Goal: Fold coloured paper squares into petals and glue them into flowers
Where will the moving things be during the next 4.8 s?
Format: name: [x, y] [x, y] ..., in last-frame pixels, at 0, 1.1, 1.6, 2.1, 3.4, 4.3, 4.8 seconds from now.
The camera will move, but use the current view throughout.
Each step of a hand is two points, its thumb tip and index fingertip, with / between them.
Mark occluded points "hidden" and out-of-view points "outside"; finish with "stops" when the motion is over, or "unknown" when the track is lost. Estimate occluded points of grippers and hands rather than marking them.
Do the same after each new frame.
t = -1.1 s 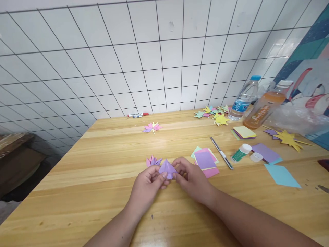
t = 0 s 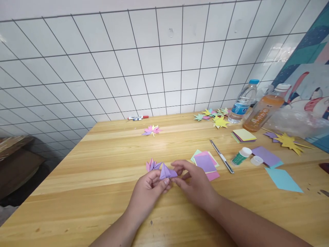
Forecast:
purple folded paper petal: [167, 172] [166, 173] [167, 175] [166, 175] [171, 180] [172, 181] [173, 184]
left hand: [171, 180]/[170, 178] [172, 181]/[170, 178] [171, 182]/[171, 179] [171, 182]/[170, 180] [171, 186]/[171, 171] [171, 183]/[171, 185] [173, 185]/[175, 182]
right hand: [174, 178]/[171, 168] [173, 177]/[172, 177] [174, 180]/[173, 180] [174, 180]/[172, 180] [173, 184]/[174, 185] [174, 175]/[172, 181] [175, 177]/[172, 173]

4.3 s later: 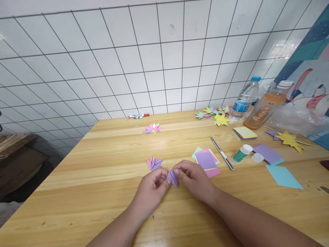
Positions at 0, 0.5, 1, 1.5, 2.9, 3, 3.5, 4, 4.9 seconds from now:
purple folded paper petal: [173, 178] [174, 180] [174, 177] [171, 179] [168, 180] [168, 179] [168, 181] [167, 181] [166, 177]
left hand: [172, 179]/[172, 181] [175, 181]/[176, 178] [172, 178]/[172, 179] [170, 172]/[169, 176] [169, 171]/[170, 172] [169, 170]/[170, 172] [170, 170]/[170, 172] [170, 170]/[169, 172] [175, 182]/[172, 167]
right hand: [175, 171]/[173, 177] [176, 173]/[173, 170] [178, 174]/[171, 167] [178, 176]/[173, 171] [175, 175]/[168, 173] [175, 176]/[169, 170] [176, 175]/[171, 177] [174, 179]/[168, 179] [176, 178]/[171, 179]

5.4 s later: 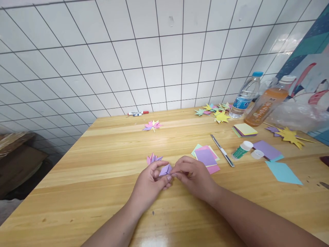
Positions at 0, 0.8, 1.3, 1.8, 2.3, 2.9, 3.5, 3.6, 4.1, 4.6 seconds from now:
purple folded paper petal: [166, 171] [166, 172] [168, 170] [170, 171] [174, 172] [171, 173] [170, 175] [170, 175] [171, 174] [174, 165]
left hand: [174, 176]/[168, 164] [174, 176]/[168, 163] [173, 173]/[166, 157] [169, 168]/[170, 168] [175, 175]/[172, 170] [177, 179]/[174, 176] [174, 178]/[172, 179] [173, 177]/[171, 176] [168, 170]/[165, 161] [158, 159]/[157, 157]
right hand: [175, 173]/[170, 175] [175, 174]/[170, 175] [173, 168]/[170, 168] [175, 169]/[175, 171] [173, 167]/[176, 174] [174, 172]/[176, 177] [173, 173]/[176, 177] [174, 172]/[176, 175] [173, 176]/[180, 179] [177, 163]/[178, 167]

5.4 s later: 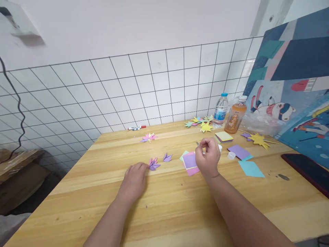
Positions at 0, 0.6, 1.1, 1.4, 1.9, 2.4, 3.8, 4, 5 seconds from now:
pink and purple partly assembled paper flower: [154, 164] [157, 170] [161, 168] [165, 170] [169, 168] stops
green and white glue stick: [220, 148] [220, 148] [209, 142] [189, 152] [180, 153] [176, 162] [178, 157] [179, 159] [180, 161]
left hand: [138, 176]/[149, 167] [155, 172]/[156, 171] [158, 177]/[163, 170] [161, 178]/[167, 174] [164, 182]/[171, 175] [162, 185]/[172, 175] [164, 183]/[172, 174] stops
right hand: [201, 147]/[201, 145] [219, 144]/[223, 134] [207, 143]/[208, 138] [187, 155]/[188, 148] [178, 157]/[180, 145] [171, 164]/[174, 165] [173, 160]/[176, 160] [173, 160]/[178, 161] [173, 162]/[177, 164]

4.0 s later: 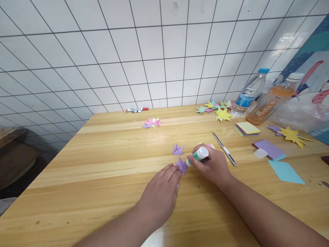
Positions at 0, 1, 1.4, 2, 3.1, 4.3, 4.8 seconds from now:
purple folded paper petal: [178, 150] [178, 150] [178, 150] [178, 150] [178, 150] [184, 157] [191, 149]
green and white glue stick: [198, 156] [200, 159] [192, 161] [193, 155] [219, 132] [215, 133] [215, 133]
right hand: [189, 156]/[194, 157] [189, 159]/[194, 161] [184, 164]/[188, 165] [186, 157]/[189, 153] [217, 134]/[216, 128] [190, 156]/[187, 152] [196, 150]/[197, 152]

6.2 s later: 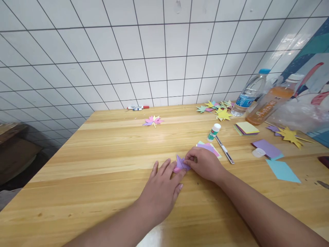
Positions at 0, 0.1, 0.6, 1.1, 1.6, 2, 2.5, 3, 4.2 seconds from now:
purple folded paper petal: [181, 163] [181, 163] [181, 164] [181, 163] [185, 162] [184, 164] [182, 162] [177, 169] [168, 150]
pink and purple partly assembled paper flower: [178, 167] [178, 168] [178, 168] [179, 163] [181, 162] [177, 166] [176, 162] [169, 170] [167, 157]
left hand: [179, 183]/[185, 171] [179, 184]/[186, 171] [180, 184]/[187, 172] [183, 186]/[189, 172] [179, 181]/[187, 167] [164, 159]/[167, 152] [179, 176]/[165, 146] [173, 170]/[166, 148] [165, 165]/[171, 158]
right hand: [186, 160]/[187, 162] [186, 160]/[187, 162] [185, 161]/[188, 160] [183, 156]/[189, 157] [185, 152]/[186, 151] [193, 164]/[190, 160] [191, 163]/[187, 165] [184, 174]/[180, 169] unknown

